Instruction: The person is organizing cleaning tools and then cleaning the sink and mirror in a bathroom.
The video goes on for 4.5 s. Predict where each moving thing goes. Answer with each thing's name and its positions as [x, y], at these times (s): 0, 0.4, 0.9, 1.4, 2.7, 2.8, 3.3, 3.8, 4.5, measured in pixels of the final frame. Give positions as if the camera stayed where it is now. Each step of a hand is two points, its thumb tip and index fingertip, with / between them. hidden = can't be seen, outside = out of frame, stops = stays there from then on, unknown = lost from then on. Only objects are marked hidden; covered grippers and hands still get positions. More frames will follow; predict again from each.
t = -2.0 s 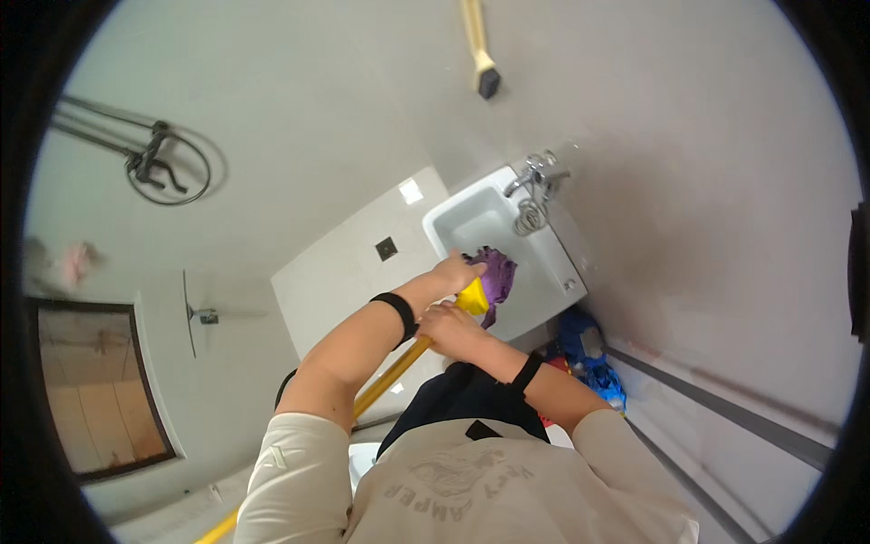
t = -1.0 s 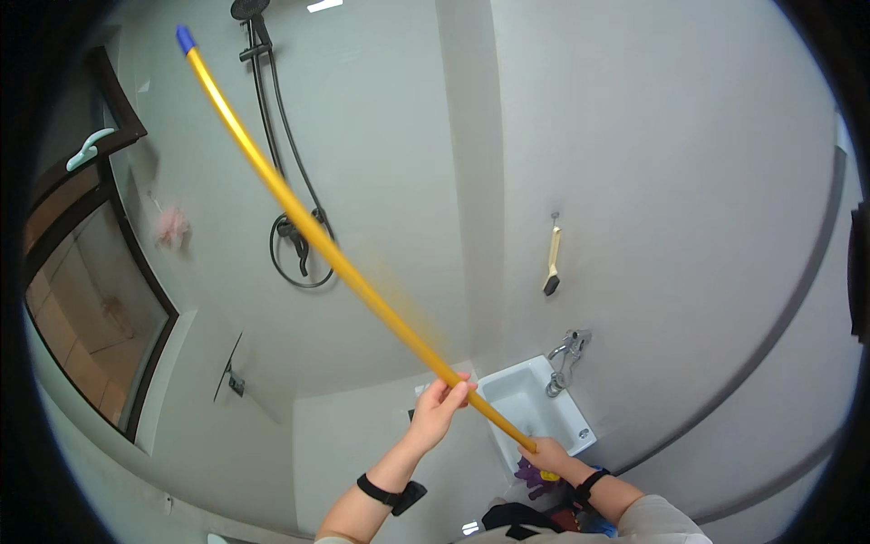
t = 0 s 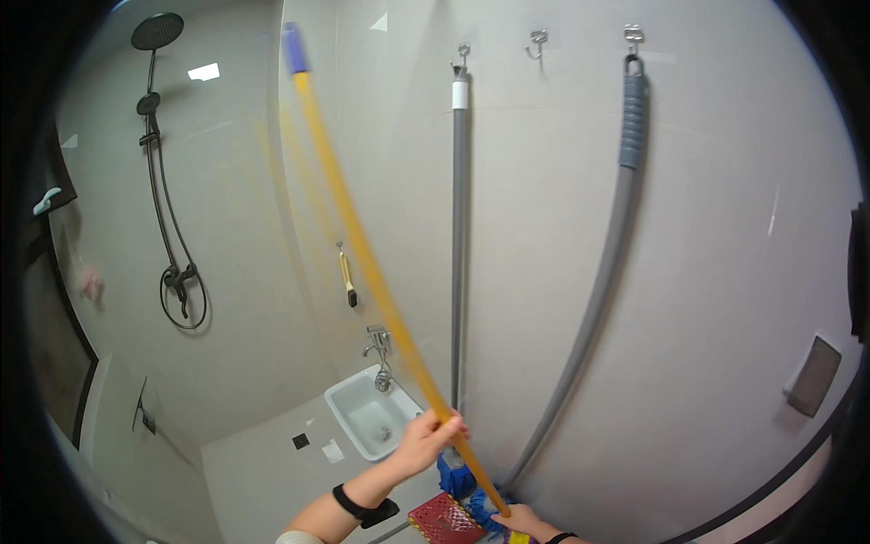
purple mop with yellow handle: [387, 313] [517, 305] [509, 312] [527, 329] [559, 422] [556, 422] stops
left hand: [451, 415]/[457, 416] [532, 440]/[525, 440] [518, 419]/[506, 426] [528, 427]/[515, 428] [361, 542]/outside [359, 542]/[358, 543] [362, 536]/[361, 537] [386, 543]/[384, 543] outside
right hand: [492, 514]/[500, 513] [518, 485]/[517, 478] [501, 469]/[501, 462] [502, 473]/[507, 466] [541, 454]/[544, 465] [536, 453]/[541, 463] [531, 452]/[534, 461] [538, 451]/[542, 458] [532, 454]/[533, 461]

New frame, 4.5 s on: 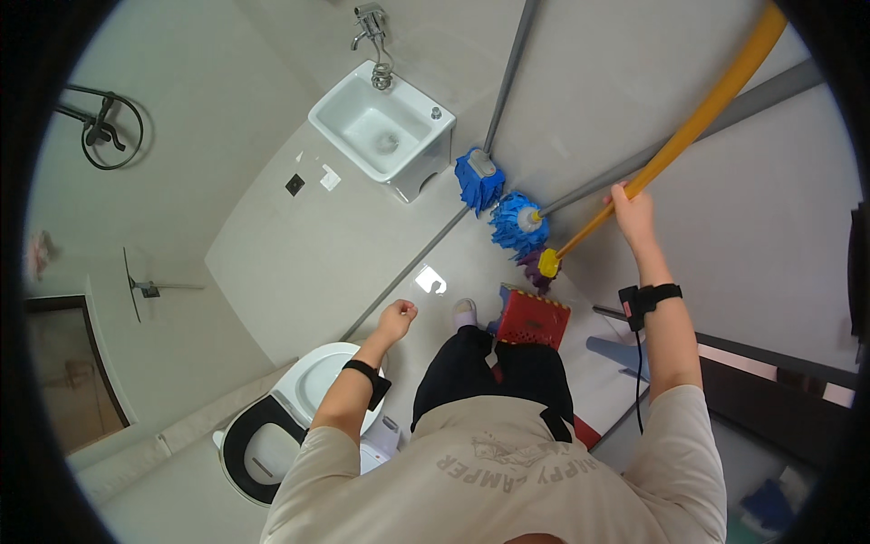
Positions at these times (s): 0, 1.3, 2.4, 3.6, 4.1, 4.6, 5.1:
purple mop with yellow handle: [666, 155] [631, 103] [648, 98] [510, 175] stops
chrome hand sprayer with coiled hose: [379, 27] [379, 27] [379, 27] [391, 15] [343, 16] [371, 77] [383, 103]
left hand: [416, 305]/[411, 304] [395, 314]/[391, 311] [382, 337]/[378, 337] [353, 165]/[350, 165] [324, 118]/[323, 118] [380, 21]/[369, 23] [378, 21]/[369, 27]
right hand: [615, 182]/[613, 191] [577, 124]/[574, 135] [592, 125]/[595, 139] [388, 25]/[401, 14] [358, 46]/[354, 30] [379, 101]/[393, 98] [389, 123]/[396, 123]

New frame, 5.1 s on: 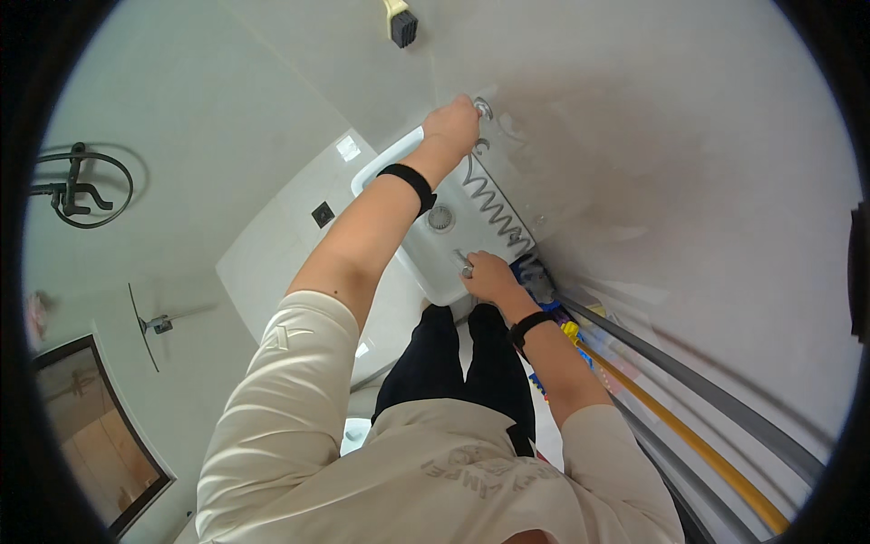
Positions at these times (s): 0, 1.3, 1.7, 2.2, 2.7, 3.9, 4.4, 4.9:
chrome hand sprayer with coiled hose: [469, 268] [401, 206] [423, 182] [471, 229] [449, 232] [442, 238] [451, 261] [451, 264]
left hand: [480, 109]/[462, 110] [381, 455]/[373, 452] [382, 432]/[375, 429] [378, 418]/[373, 414] stops
right hand: [465, 268]/[472, 263] [418, 207]/[427, 210] [439, 182]/[449, 189] [487, 229]/[499, 236] [463, 229]/[476, 234] [452, 217]/[463, 225] [464, 238]/[477, 242] [462, 239]/[476, 243]

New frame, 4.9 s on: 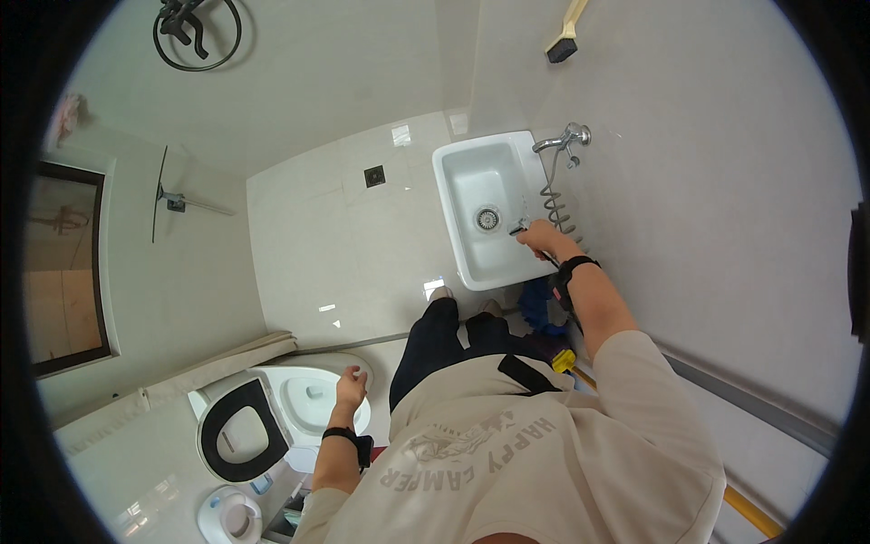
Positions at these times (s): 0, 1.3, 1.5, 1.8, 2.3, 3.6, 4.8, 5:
chrome hand sprayer with coiled hose: [527, 235] [481, 177] [477, 197] [485, 208] [473, 197] [512, 223] [598, 160] [588, 148]
left hand: [364, 369]/[357, 365] [360, 381]/[353, 377] [360, 381]/[354, 377] [359, 379]/[352, 375] [355, 380]/[348, 374] [357, 355]/[351, 351] [554, 137]/[556, 124] [520, 147]/[520, 128]
right hand: [520, 232]/[530, 241] [481, 181]/[488, 183] [477, 203]/[485, 210] [484, 213]/[490, 216] [474, 205]/[477, 213] [518, 225]/[519, 225] [584, 166]/[595, 157] [581, 160]/[591, 149]

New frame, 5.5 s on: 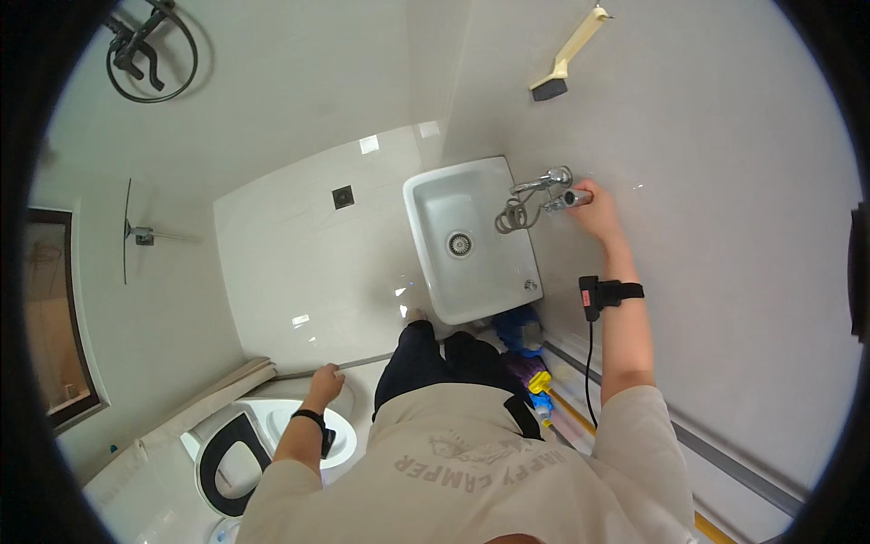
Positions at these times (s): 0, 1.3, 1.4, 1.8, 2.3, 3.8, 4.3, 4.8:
chrome hand sprayer with coiled hose: [571, 199] [557, 185] [557, 185] [557, 185] [557, 185] [557, 185] [557, 185] hidden
left hand: [341, 368]/[335, 360] [391, 479]/[386, 476] [422, 503]/[416, 501] [449, 532]/[448, 531] [489, 542]/[491, 540] outside stops
right hand: [567, 204]/[570, 188] [478, 331]/[477, 319] [468, 346]/[467, 339] [465, 390]/[464, 387] [375, 469]/[376, 465] outside outside outside

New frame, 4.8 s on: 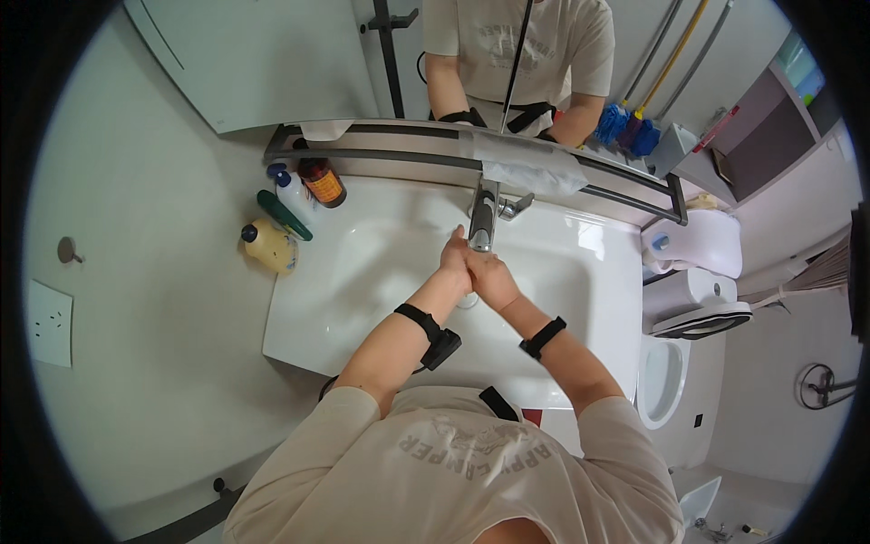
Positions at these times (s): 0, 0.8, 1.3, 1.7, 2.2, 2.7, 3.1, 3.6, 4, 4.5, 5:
left hand: [461, 222]/[483, 233] [481, 228]/[486, 227] [458, 241]/[455, 238] [431, 281]/[434, 266] [390, 264]/[391, 252] [380, 295]/[382, 290] [381, 301]/[382, 298] [334, 259]/[353, 251] [423, 256]/[453, 255] [462, 266]/[493, 268] [471, 272]/[499, 274]
right hand: [474, 260]/[467, 250] [474, 231]/[469, 233] [454, 240]/[438, 240] [460, 286]/[467, 279] [409, 263]/[412, 253] [289, 157]/[294, 165] [286, 160]/[290, 167] [323, 202]/[325, 224] [413, 282]/[427, 256] [459, 288]/[478, 266] [465, 304]/[484, 274]

